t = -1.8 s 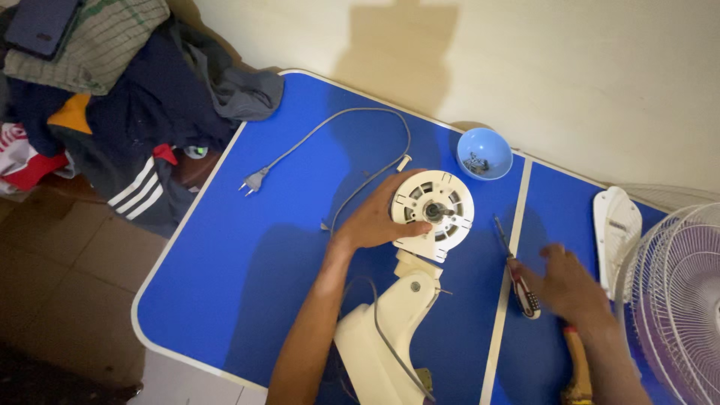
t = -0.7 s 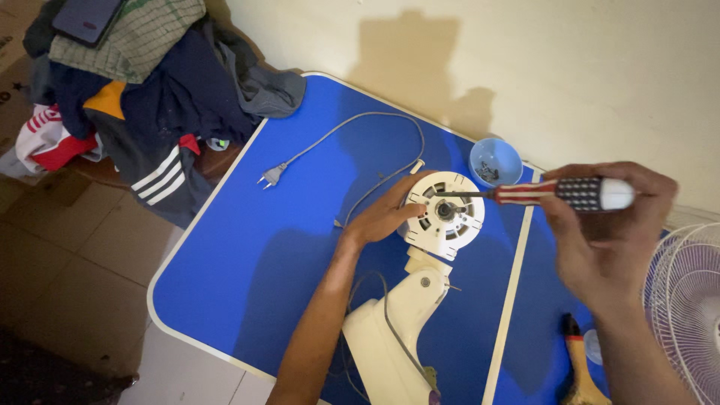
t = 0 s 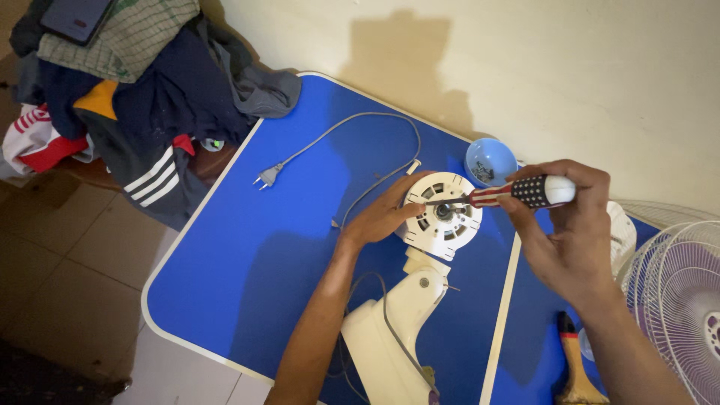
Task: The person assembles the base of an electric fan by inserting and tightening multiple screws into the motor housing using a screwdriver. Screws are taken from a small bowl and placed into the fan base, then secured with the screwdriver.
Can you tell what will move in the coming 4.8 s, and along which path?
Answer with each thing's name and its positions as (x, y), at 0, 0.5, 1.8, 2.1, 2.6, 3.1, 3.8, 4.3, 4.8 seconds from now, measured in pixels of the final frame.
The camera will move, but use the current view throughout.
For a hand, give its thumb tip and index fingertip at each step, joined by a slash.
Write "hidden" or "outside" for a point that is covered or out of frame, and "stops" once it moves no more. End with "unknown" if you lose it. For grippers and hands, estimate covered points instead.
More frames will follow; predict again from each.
stars-and-stripes screwdriver: (506, 195) (491, 197) (446, 198) (451, 194) (453, 205) (456, 188) (454, 198) (449, 189) (449, 189)
left hand: (421, 210)/(429, 175) (426, 213)/(429, 174) (421, 216)/(430, 198) (425, 208)/(432, 178) (427, 206)/(433, 198) (430, 207)/(440, 196) (426, 214)/(440, 199) (423, 220)/(434, 191) (432, 217)/(431, 180)
right hand: (508, 203)/(549, 171) (489, 212)/(515, 157) (441, 198)/(456, 111) (438, 193)/(455, 115) (436, 199)/(437, 146) (441, 194)/(444, 143) (451, 196)/(453, 124) (444, 212)/(451, 137) (424, 195)/(453, 170)

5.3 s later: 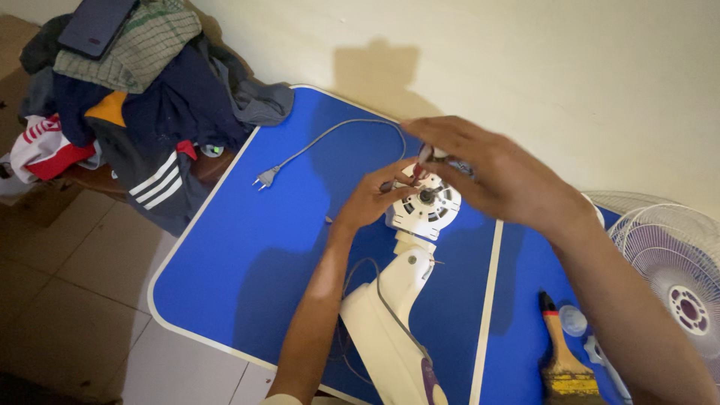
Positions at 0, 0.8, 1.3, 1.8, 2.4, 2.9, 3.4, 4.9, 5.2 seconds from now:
stars-and-stripes screwdriver: (423, 161) (429, 159) (444, 154) (438, 164) (446, 171) (444, 174) (459, 183) (552, 258) (507, 266)
white fan body with motor housing: (405, 268) (403, 267) (409, 268) (408, 270) (410, 272) (411, 273) (414, 276) (420, 287) (417, 286)
left hand: (411, 194)/(412, 165) (414, 188)/(420, 178) (429, 207)/(432, 178) (442, 204)/(437, 193) (439, 207)/(437, 198) (440, 214)/(438, 165) (440, 219)/(430, 172) (465, 238)/(455, 187) (460, 241)/(453, 189)
right hand: (422, 174)/(399, 123) (419, 169)/(439, 138) (432, 167)/(434, 138) (435, 186)/(420, 140) (434, 182)/(454, 155) (449, 193)/(444, 137) (478, 203)/(474, 166) (588, 268)/(565, 271) (530, 275)/(530, 273)

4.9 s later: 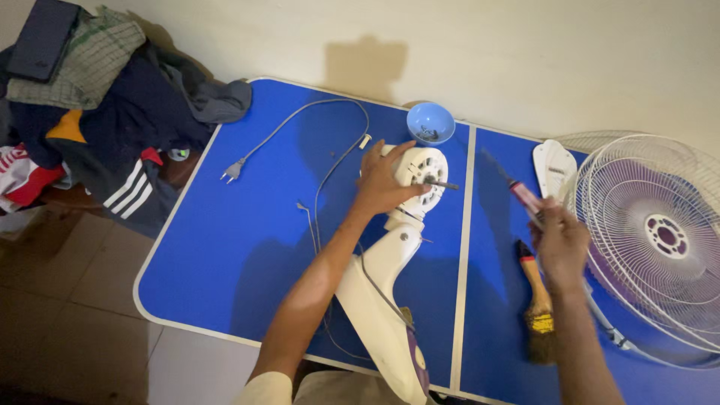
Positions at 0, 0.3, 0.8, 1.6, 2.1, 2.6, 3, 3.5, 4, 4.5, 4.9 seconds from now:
stars-and-stripes screwdriver: (524, 199) (486, 215) stops
white fan body with motor housing: (393, 247) (390, 247) (390, 243) (390, 238) (393, 234) (397, 223) (396, 219) (397, 215) (395, 213) (382, 211) (369, 208)
small metal screw: hidden hidden hidden (420, 170) (460, 121) hidden hidden hidden hidden hidden hidden
left hand: (429, 193)/(413, 144) (425, 196)/(412, 146) (426, 193)/(415, 145) (427, 189)/(415, 142) (424, 189)/(413, 139) (423, 188)/(410, 137) (422, 186)/(410, 138) (421, 184)/(409, 136) (419, 183)/(407, 134) (399, 173)/(383, 125) (381, 156)/(366, 121)
right hand: (550, 200)/(531, 208) (501, 219)/(502, 217) (478, 219)/(492, 213) (422, 172)/(425, 168) (466, 122)/(469, 120) (437, 121)/(441, 119) (434, 120)/(431, 119) (437, 119)/(429, 115) (436, 129)/(432, 126) (431, 117)/(433, 116) (438, 97)/(444, 98)

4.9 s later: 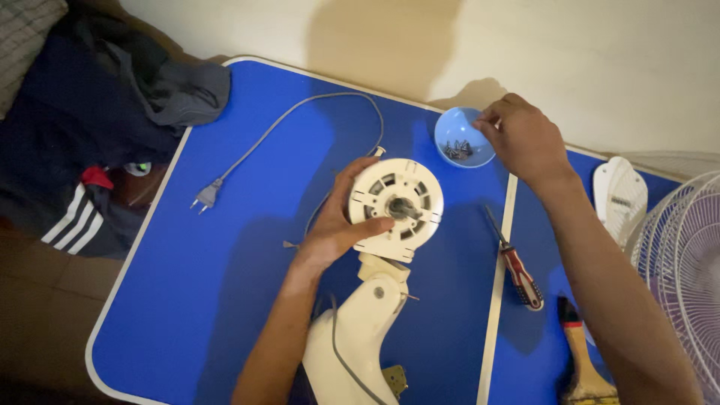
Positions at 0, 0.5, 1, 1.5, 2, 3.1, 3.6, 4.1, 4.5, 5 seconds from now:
white fan body with motor housing: (371, 296) (378, 301) (381, 296) (386, 289) (391, 315) outside outside outside (417, 375) (411, 401)
small metal screw: (475, 123) (403, 181) (416, 169) (426, 172) (455, 181) (555, 282) (558, 292) (546, 268) (533, 287) (519, 306)
left hand: (391, 227)/(374, 162) (402, 233)/(384, 166) (400, 236)/(384, 168) (403, 241)/(388, 169) (418, 263)/(406, 186) (465, 338)/(470, 241) (464, 349)/(472, 252) (458, 330)/(453, 228) (437, 309)/(425, 223) (437, 332)/(439, 245)
right hand: (477, 125)/(484, 125) (411, 183)/(411, 177) (429, 173)/(425, 171) (433, 175)/(430, 170) (466, 181)/(467, 182) (565, 304)/(574, 284) (570, 314)/(574, 298) (552, 288)/(556, 271) (568, 207)/(576, 210) (528, 313)/(521, 307)

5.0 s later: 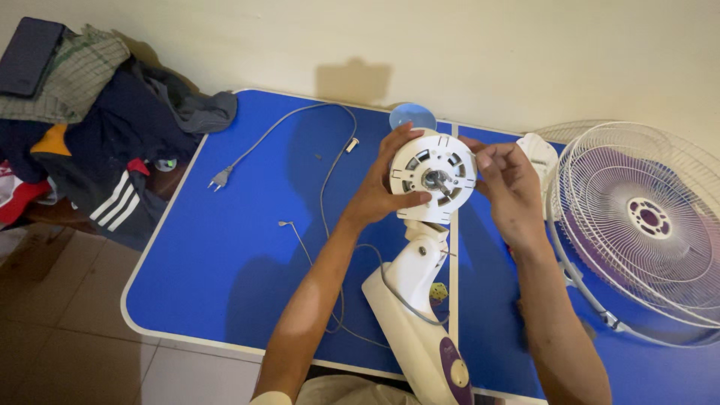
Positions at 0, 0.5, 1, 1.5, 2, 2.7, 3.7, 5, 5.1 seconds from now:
small metal screw: (477, 155) (480, 163) (475, 170) (481, 167) (480, 161) (477, 161) (462, 171) (419, 170) (414, 174)
left hand: (429, 200)/(420, 136) (434, 206)/(427, 140) (434, 205)/(428, 139) (436, 205)/(431, 137) (435, 204)/(431, 133) (419, 198)/(428, 133) (417, 205)/(427, 152) (414, 201)/(419, 151) (414, 200)/(418, 150)
right hand: (483, 156)/(478, 157) (489, 165)/(485, 163) (481, 175)/(477, 170) (486, 170)/(483, 166) (487, 164)/(484, 163) (480, 164)/(479, 163) (465, 173)/(462, 174) (433, 183)/(422, 173) (434, 194)/(415, 176)

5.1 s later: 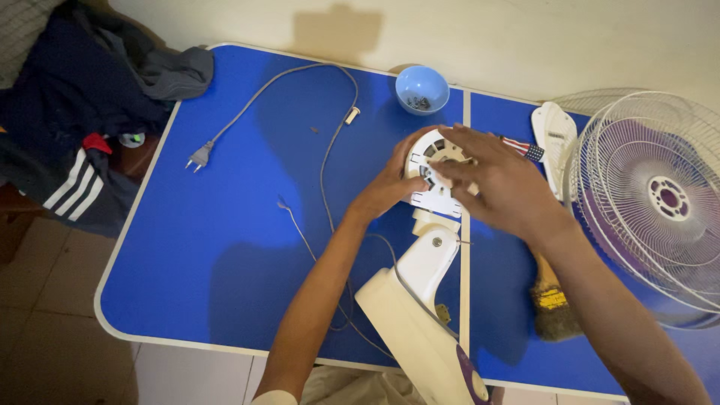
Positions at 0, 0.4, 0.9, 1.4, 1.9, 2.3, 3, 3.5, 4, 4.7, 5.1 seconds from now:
small metal screw: (430, 164) (427, 173) (429, 178) (429, 171) (466, 69) hidden hidden hidden hidden hidden hidden
right hand: (453, 188)/(432, 166) (447, 201)/(432, 177) (436, 192)/(435, 179) (436, 179)/(436, 174) (477, 71)/(476, 67) (426, 90)/(429, 86) (429, 98)/(421, 98) (424, 105)/(421, 99) (423, 98)/(421, 97) (422, 99)/(416, 98) (423, 98)/(424, 101)

